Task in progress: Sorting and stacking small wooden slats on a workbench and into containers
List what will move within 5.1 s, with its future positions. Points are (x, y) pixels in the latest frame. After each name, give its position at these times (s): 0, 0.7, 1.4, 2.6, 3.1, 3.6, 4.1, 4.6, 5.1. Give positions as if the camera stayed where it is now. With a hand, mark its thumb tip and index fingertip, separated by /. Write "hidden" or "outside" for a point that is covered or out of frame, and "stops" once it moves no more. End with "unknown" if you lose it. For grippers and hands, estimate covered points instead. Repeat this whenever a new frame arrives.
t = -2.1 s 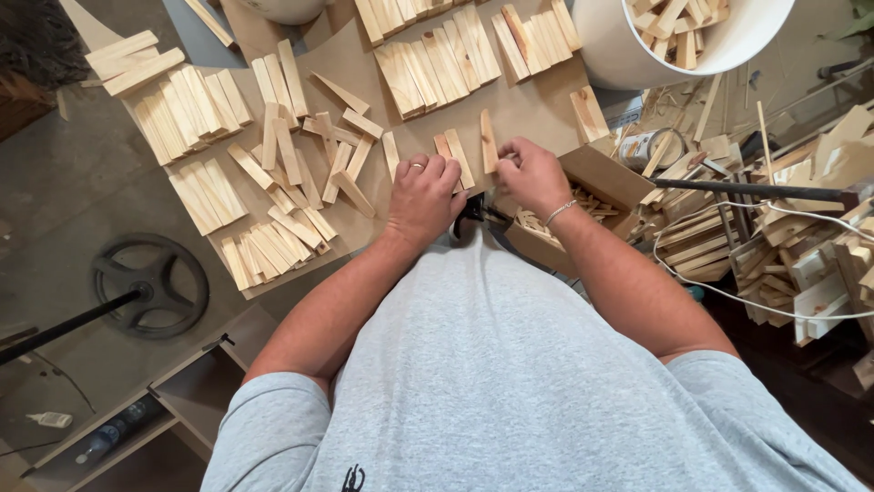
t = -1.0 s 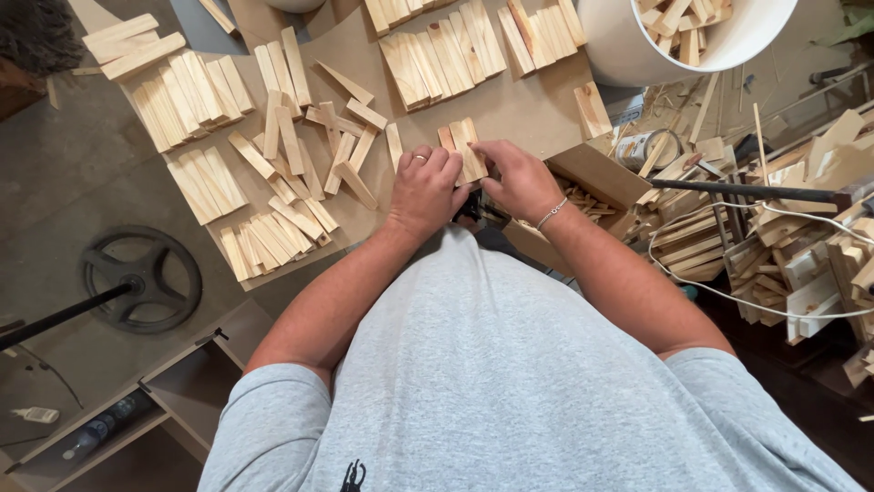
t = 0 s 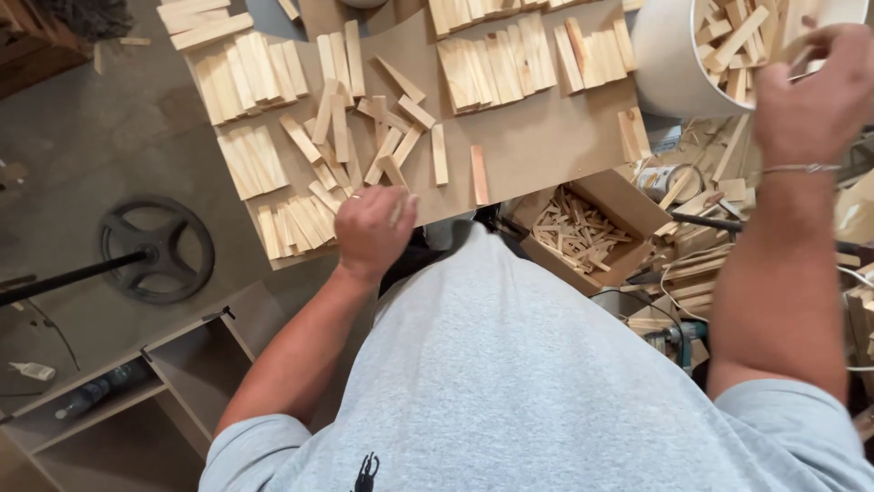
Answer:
pale wooden slat: (440, 153) (440, 154) (523, 162) (493, 169) (791, 73) hidden hidden hidden hidden
short wooden slat: (417, 112) (417, 112) (417, 112) (417, 112) (415, 135) (352, 82) outside outside outside
left hand: (415, 197)/(409, 199) (427, 225)/(421, 219) (432, 209)/(434, 193) (460, 201)/(459, 171) (420, 121)/(428, 115) (339, 72)/(346, 68) outside outside outside/(270, 6)
right hand: (788, 64)/(802, 49) (442, 183)/(460, 170) (526, 168)/(537, 164) (490, 192)/(501, 173) (761, 46)/(779, 51) (573, 209)/(570, 206) (599, 255)/(601, 255) (576, 247)/(579, 245) (406, 104)/(398, 86)

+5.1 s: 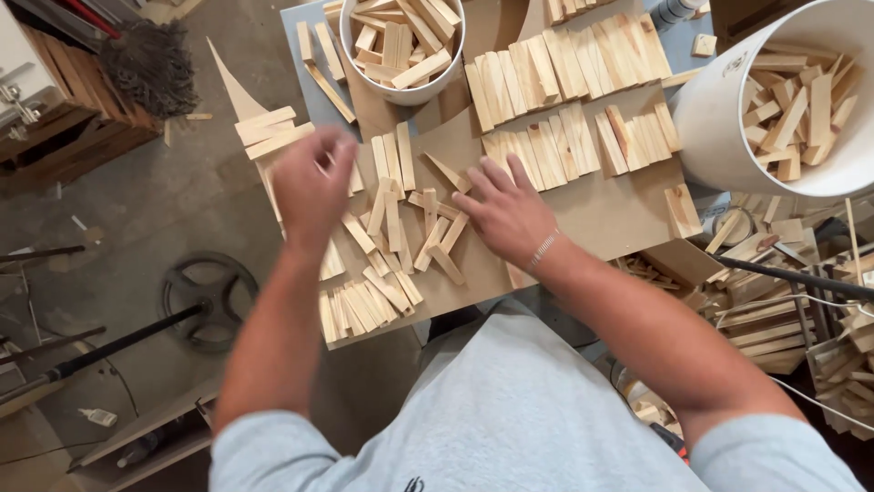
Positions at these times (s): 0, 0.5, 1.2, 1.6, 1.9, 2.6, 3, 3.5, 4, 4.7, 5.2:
reddish wooden wedge: (515, 275) (515, 275) (518, 256) (522, 259) (525, 260) (527, 280) (527, 280) (527, 280) (526, 261) (522, 257) (517, 257)
tapered wooden wedge: (447, 172) (539, 232) (521, 246) (522, 245) (524, 245) (803, 126) hidden hidden hidden hidden hidden
pale wooden wedge: (447, 265) (447, 265) (447, 265) (447, 265) (447, 265) (434, 259) (490, 275) (546, 276) (537, 249) (535, 244) (633, 214)
left hand: (351, 142)/(344, 148) (505, 317)/(500, 306) (538, 295)/(533, 274) (541, 290)/(536, 276) (542, 290)/(537, 279) (479, 292)/(464, 270) (501, 325)/(510, 308) (521, 320)/(530, 317) (532, 297)/(529, 272) (543, 287)/(533, 283) (537, 292)/(523, 280)
right hand: (462, 213)/(454, 197) (544, 265)/(562, 248) (544, 278)/(544, 266) (548, 286)/(540, 267) (543, 289)/(539, 261) (810, 189)/(823, 187) (627, 293)/(621, 273) (578, 302)/(580, 283) (550, 287)/(550, 274) (541, 283)/(549, 274) (637, 250)/(648, 249)

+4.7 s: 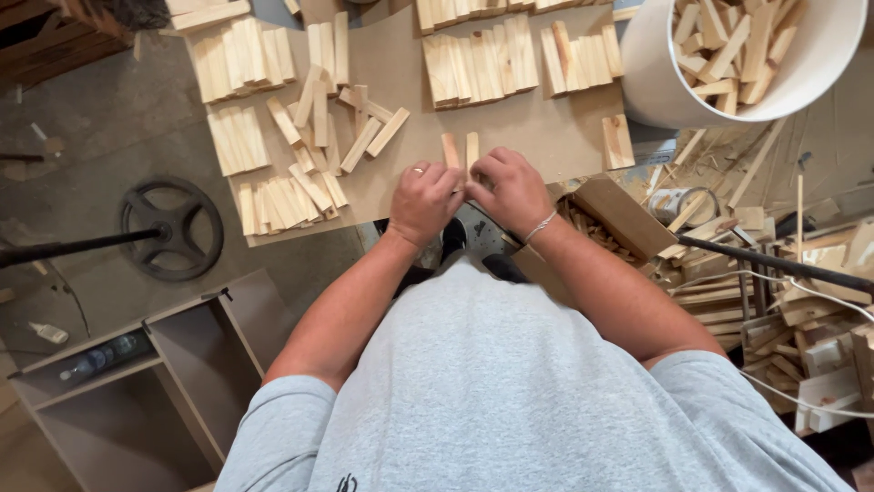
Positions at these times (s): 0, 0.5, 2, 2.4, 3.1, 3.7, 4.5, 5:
pale wooden wedge: (472, 154) (577, 132) (597, 133) (601, 131) (604, 130) (579, 140) (510, 152) (510, 155)
left hand: (468, 188)/(457, 181) (460, 191)/(447, 176) (607, 174)/(613, 145) (623, 167)/(615, 152) (624, 164)/(617, 156) (571, 177)/(572, 170) (361, 215)/(347, 199) (357, 226)/(354, 225)
right hand: (468, 185)/(476, 177) (570, 164)/(581, 163) (624, 155)/(632, 149) (638, 153)/(637, 147) (636, 155)/(636, 150) (583, 172)/(582, 163) (505, 185)/(514, 163) (504, 186)/(516, 163)

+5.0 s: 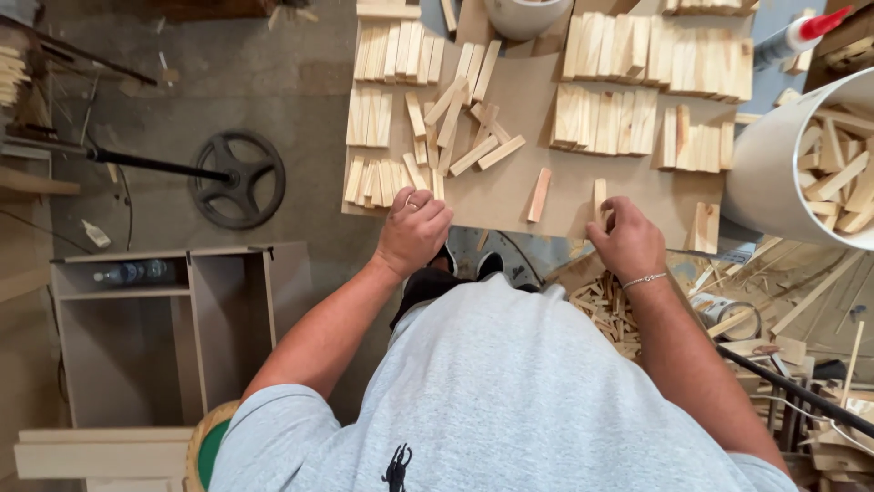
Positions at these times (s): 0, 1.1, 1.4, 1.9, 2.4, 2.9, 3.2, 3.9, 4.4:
pale wooden wedge: (599, 201) (452, 197) (453, 193) (437, 202) stops
pale wooden slat: (385, 119) (385, 119) (385, 119) (385, 119) (388, 111) (387, 112) (384, 109) (390, 99) (354, 88)
left hand: (450, 216)/(448, 215) (442, 214)/(431, 197) (435, 214)/(427, 194) (356, 134)/(350, 113) (348, 123)/(344, 125) (370, 144)/(356, 117) (375, 143)/(366, 114) (373, 143)/(365, 112) (356, 99)/(355, 103)
right hand: (589, 226)/(605, 210) (449, 220)/(456, 197) (447, 216)/(455, 191) (384, 146)/(398, 143) (372, 136)/(381, 131) (386, 135)/(384, 129) (374, 140)/(372, 132) (379, 121)/(392, 124) (360, 121)/(361, 104)

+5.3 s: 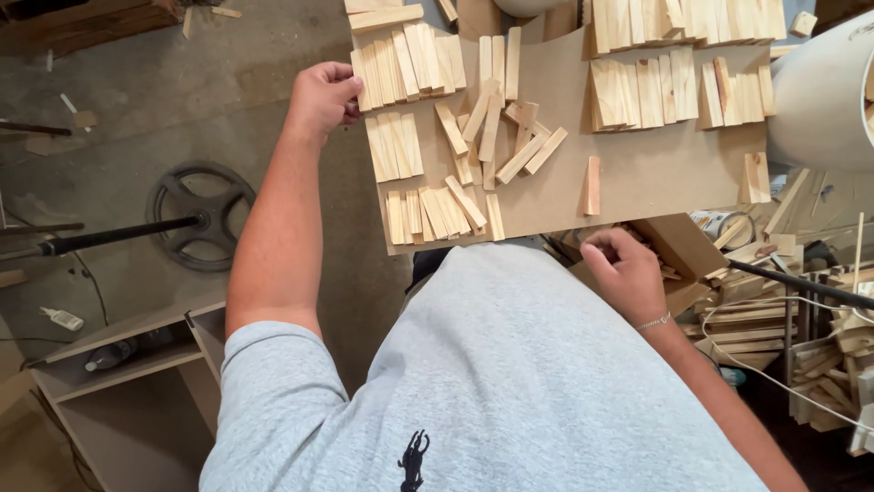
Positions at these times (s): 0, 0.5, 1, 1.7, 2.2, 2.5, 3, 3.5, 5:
reddish wooden wedge: (591, 184) (591, 184) (591, 184) (591, 184) (591, 184) (598, 183) (601, 173) (605, 186) (574, 180)
pale wooden slat: (520, 159) (520, 159) (520, 159) (520, 184) (630, 194) (611, 188) (608, 180) (637, 173) hidden
pale wooden slat: (546, 150) (546, 150) (546, 150) (546, 150) (546, 150) (546, 150) (546, 150) (555, 140) (639, 181)
left hand: (358, 79)/(360, 78) (363, 78)/(361, 73) (358, 74)/(354, 72) (352, 85)/(356, 76) (531, 177)/(534, 158) (593, 232)/(614, 188) (605, 215)/(611, 193) (564, 183)/(563, 163) (576, 222)/(584, 200)
right hand: (588, 249)/(585, 251) (592, 270)/(589, 271) (597, 234)/(604, 229) (535, 188)/(534, 184) (627, 207)/(645, 197) (632, 202)/(627, 190) (618, 208)/(620, 186) (652, 201)/(658, 183) (651, 193)/(657, 188)

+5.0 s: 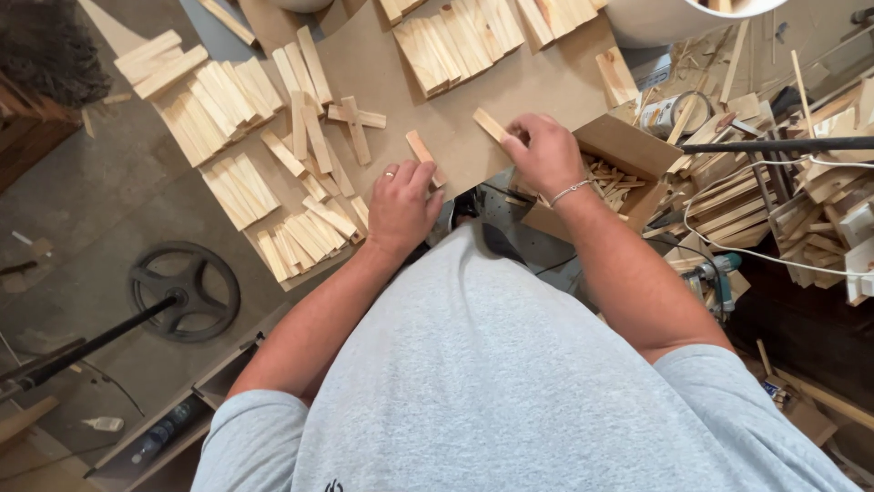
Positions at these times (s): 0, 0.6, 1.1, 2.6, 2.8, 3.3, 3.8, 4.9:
pale wooden slat: (494, 128) (444, 157) (442, 155) (620, 76) stops
brownish wooden slat: (356, 130) (356, 130) (356, 130) (356, 130) (356, 130) (356, 130) (356, 130) (374, 159)
tan wooden slat: (318, 139) (318, 139) (318, 139) (318, 139) (318, 139) (318, 139) (318, 139) (469, 143)
left hand: (440, 196)/(433, 174) (447, 186)/(436, 188) (445, 188)/(436, 187) (438, 192)/(433, 187) (439, 191)/(433, 187) (435, 197)/(432, 183) (373, 184)/(362, 177) (382, 185)/(363, 196)
right hand: (498, 141)/(506, 131) (456, 168)/(455, 167) (451, 177)/(455, 156) (597, 106)/(637, 78) (600, 106)/(637, 80) (588, 118)/(611, 121) (534, 138)/(548, 147) (480, 157)/(480, 157)

